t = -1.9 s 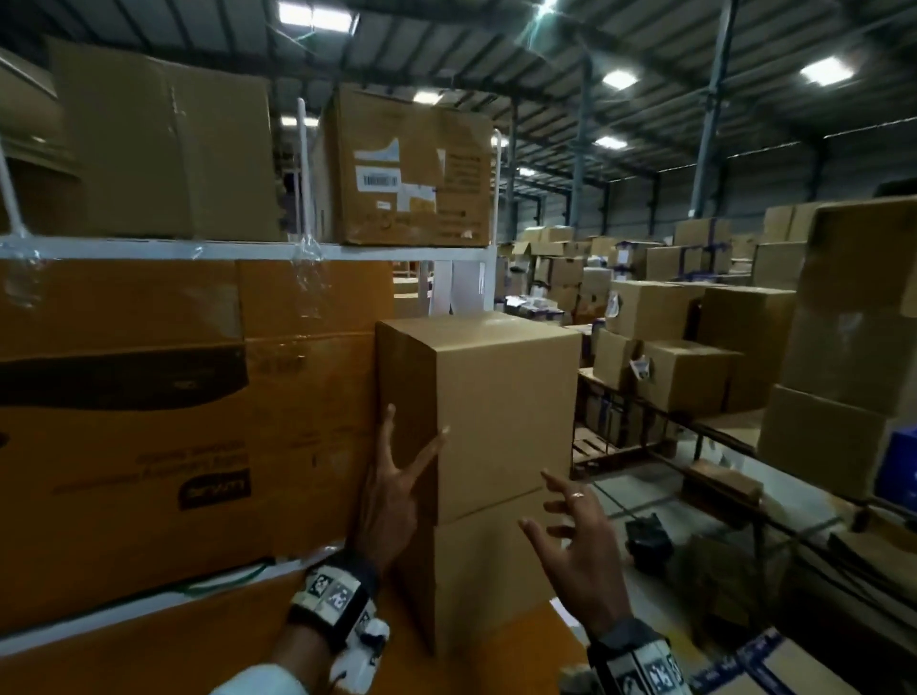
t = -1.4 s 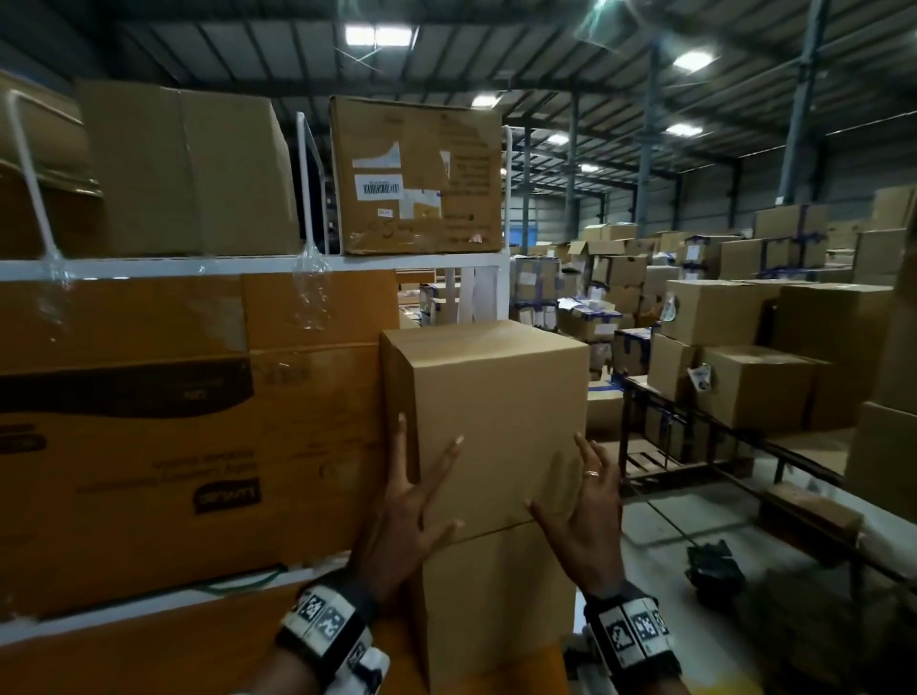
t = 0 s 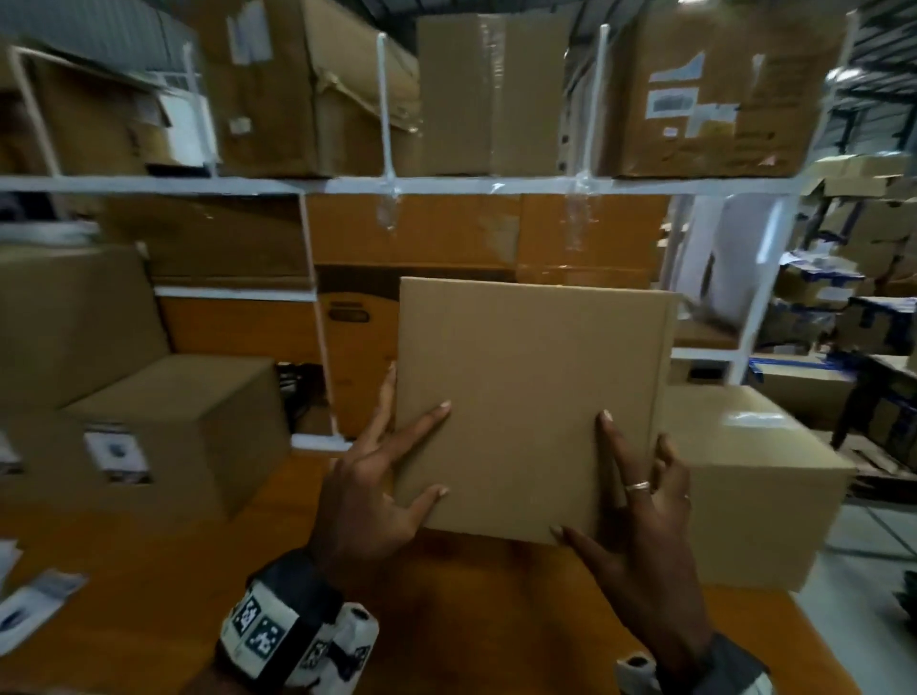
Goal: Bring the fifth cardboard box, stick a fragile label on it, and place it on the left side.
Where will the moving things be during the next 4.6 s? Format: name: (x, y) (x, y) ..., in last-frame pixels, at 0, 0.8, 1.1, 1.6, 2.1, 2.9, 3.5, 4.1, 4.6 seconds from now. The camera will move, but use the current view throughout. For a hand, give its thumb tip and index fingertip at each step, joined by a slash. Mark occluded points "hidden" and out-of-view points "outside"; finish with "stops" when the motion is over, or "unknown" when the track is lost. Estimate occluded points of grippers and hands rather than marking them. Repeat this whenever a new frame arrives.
small brown cardboard box: (530, 408) (272, 531) (281, 510) (303, 502) (322, 495) stops
black and white fragile label: (32, 608) (32, 608) (32, 608) (32, 608) (32, 608) (14, 623) (39, 596) (80, 564) (63, 574)
left hand: (448, 495)/(443, 403) (146, 637)/(145, 529) (155, 599)/(167, 519) unknown
right hand: (555, 532)/(611, 417) (276, 667)/(286, 539) (286, 624)/(294, 522) unknown

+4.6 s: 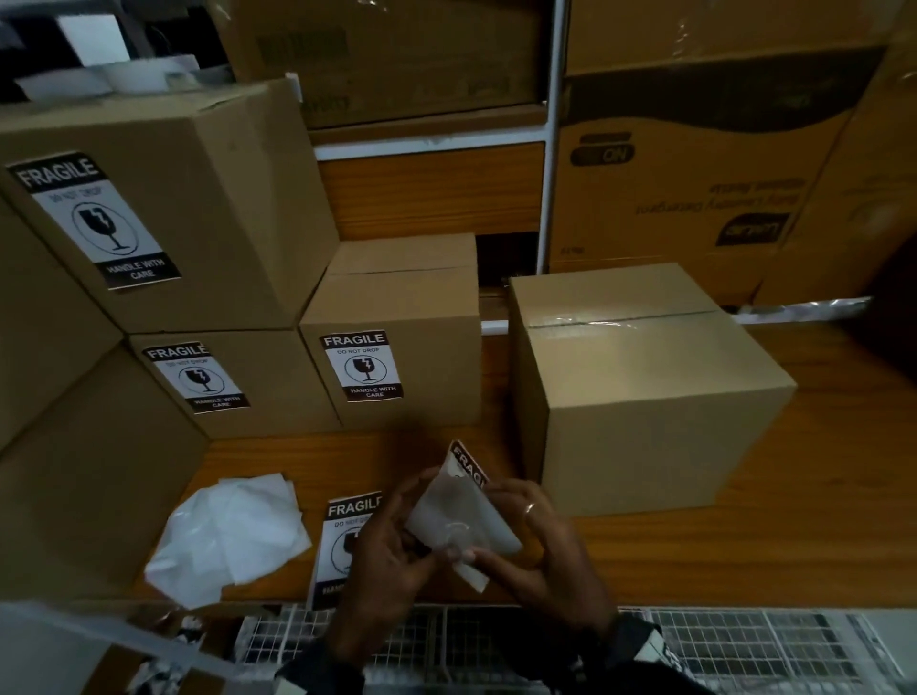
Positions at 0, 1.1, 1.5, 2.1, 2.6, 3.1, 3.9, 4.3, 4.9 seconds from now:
black and white fragile label: (461, 509) (529, 521) (456, 524) (427, 532) (541, 559) (618, 544) (623, 469) (636, 476) (625, 455)
white label backing paper: (456, 524) (309, 520) (241, 522) (237, 532) stops
left hand: (460, 555)/(436, 476) (306, 527)/(304, 494) (232, 536)/(221, 507) (388, 498)/(397, 518) (511, 538)/(487, 487) (564, 533)/(537, 482) (578, 420)/(578, 389) (586, 419)/(580, 391) (595, 449)/(574, 392)
right hand: (471, 547)/(475, 501) (551, 533)/(549, 545) (476, 538)/(471, 529) (466, 558)/(453, 536) (566, 621)/(548, 564) (660, 505)/(652, 503) (657, 443)/(655, 438) (641, 420)/(707, 391) (646, 414)/(656, 374)

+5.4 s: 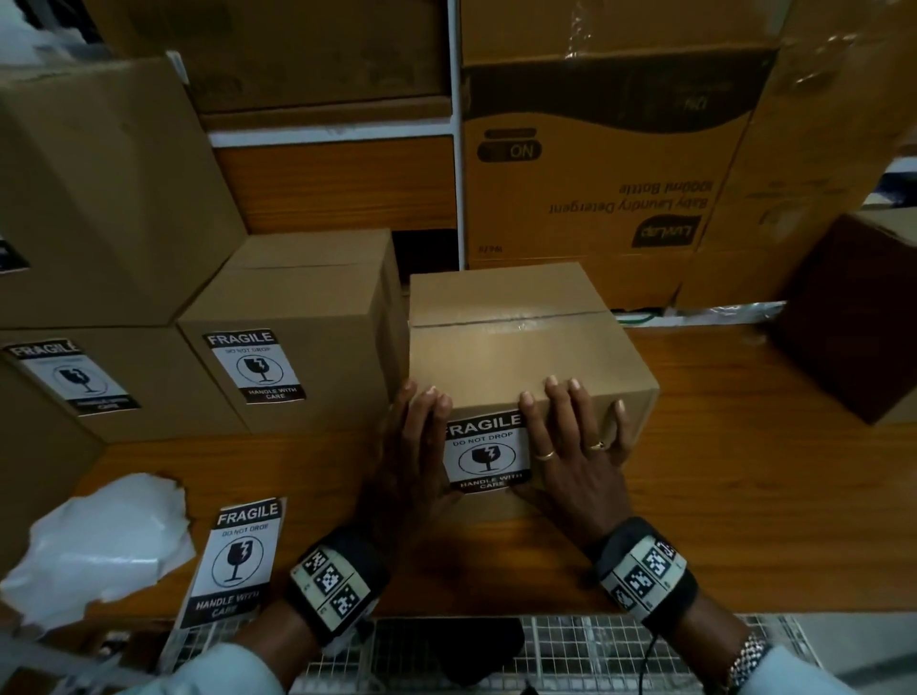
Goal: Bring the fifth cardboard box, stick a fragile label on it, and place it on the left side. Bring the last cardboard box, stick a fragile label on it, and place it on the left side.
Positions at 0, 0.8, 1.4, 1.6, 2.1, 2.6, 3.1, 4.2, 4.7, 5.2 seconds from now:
small brown cardboard box: (527, 384) (519, 391) (538, 369) (549, 299) (380, 154) (263, 211) (257, 205) (246, 195) stops
black and white fragile label: (487, 453) (484, 453) (479, 436) (461, 390) (248, 227) (126, 195) (132, 183) (157, 188) stops
left hand: (486, 479)/(441, 399) (421, 420)/(435, 389) (447, 433)/(431, 358) (424, 387)/(399, 292) (202, 236)/(119, 77) (131, 253)/(47, 157) (184, 324)/(147, 256) (569, 603)/(564, 544) (762, 565)/(759, 494) (879, 458)/(899, 396)
right hand: (506, 476)/(537, 389) (558, 406)/(569, 374) (575, 444)/(624, 350) (582, 417)/(661, 307) (426, 253)/(502, 108) (303, 267)/(299, 141) (303, 282)/(282, 188) (679, 628)/(674, 612) outside outside

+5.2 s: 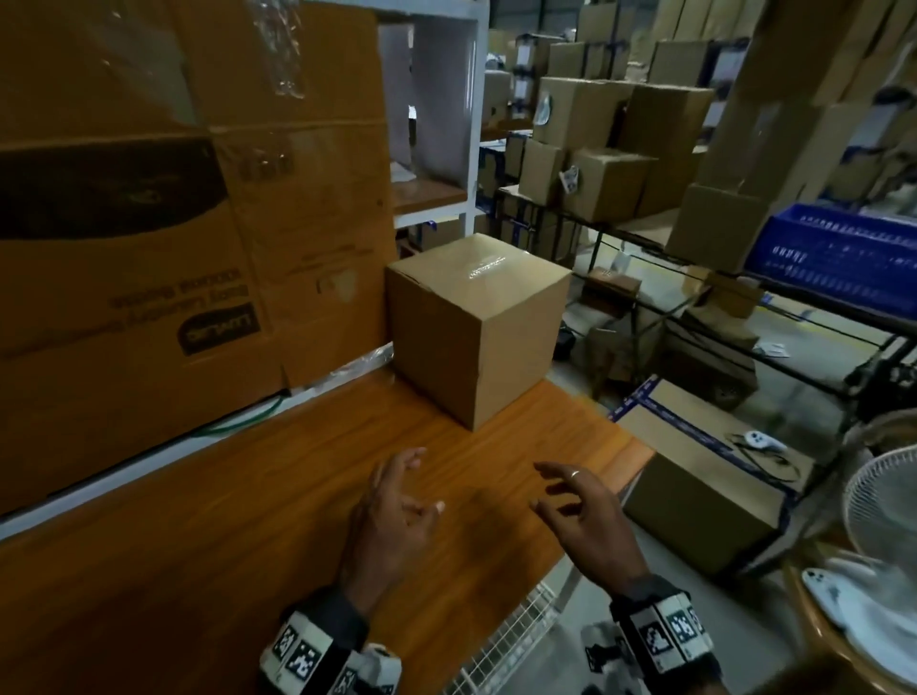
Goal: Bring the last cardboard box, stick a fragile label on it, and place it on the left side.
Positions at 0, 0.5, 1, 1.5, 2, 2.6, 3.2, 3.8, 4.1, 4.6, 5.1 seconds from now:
small brown cardboard box: (477, 327) (496, 320) (497, 341) (465, 367) (306, 478) outside outside (104, 625) stops
left hand: (440, 505)/(427, 449) (520, 341)/(489, 299) (475, 367)/(456, 328) (456, 388)/(421, 347) (254, 632)/(136, 584) outside outside unknown
right hand: (531, 503)/(534, 461) (575, 407)/(577, 377) (555, 369)/(567, 301) (534, 373)/(539, 315) (415, 514)/(405, 418) outside outside outside unknown

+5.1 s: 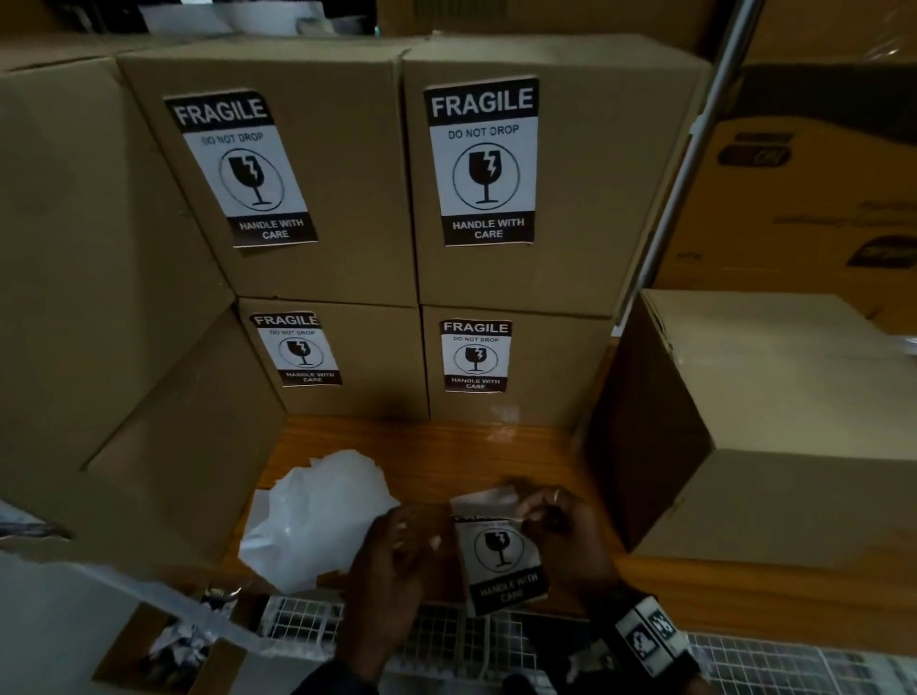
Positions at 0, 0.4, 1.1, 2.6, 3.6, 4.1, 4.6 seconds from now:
small brown cardboard box: (767, 423) (767, 423) (767, 423) (741, 419) (723, 413) (718, 410) (713, 406)
black and white fragile label: (499, 552) (538, 582) (566, 593) (780, 531) (789, 507) (764, 494) (743, 484)
white label backing paper: hidden hidden (466, 529) (382, 505) stops
left hand: (438, 542)/(425, 505) (490, 552)/(498, 535) (445, 533)/(460, 495) (733, 465)/(727, 415) (751, 456)/(732, 414) unknown
right hand: (532, 533)/(526, 527) (577, 551)/(581, 552) (625, 574)/(633, 570) (827, 501)/(825, 491) (834, 455)/(838, 415) unknown

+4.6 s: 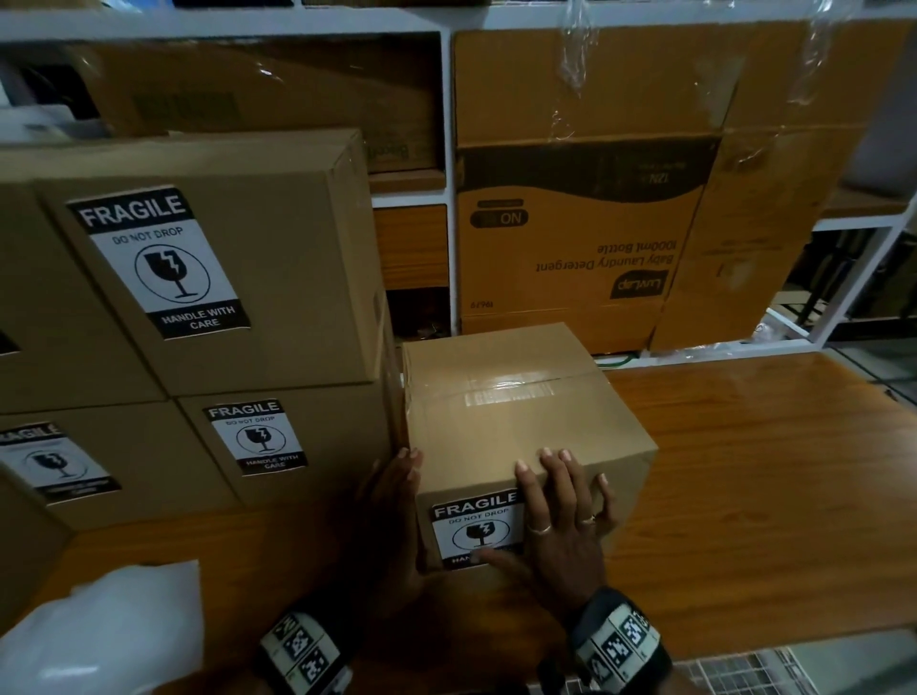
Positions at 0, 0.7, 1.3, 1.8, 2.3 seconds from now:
small brown cardboard box: (523, 441) (529, 455) (533, 447) (482, 397) (478, 385)
black and white fragile label: (479, 530) (479, 530) (478, 511) (435, 436) (433, 424)
left hand: (462, 559)/(417, 458) (475, 559)/(424, 455) (443, 504)/(431, 448) (402, 426)/(396, 379) (399, 409)/(396, 371)
right hand: (474, 543)/(523, 451) (516, 549)/(535, 460) (565, 511)/(589, 424) (518, 436)/(533, 364) (515, 423)/(525, 359)

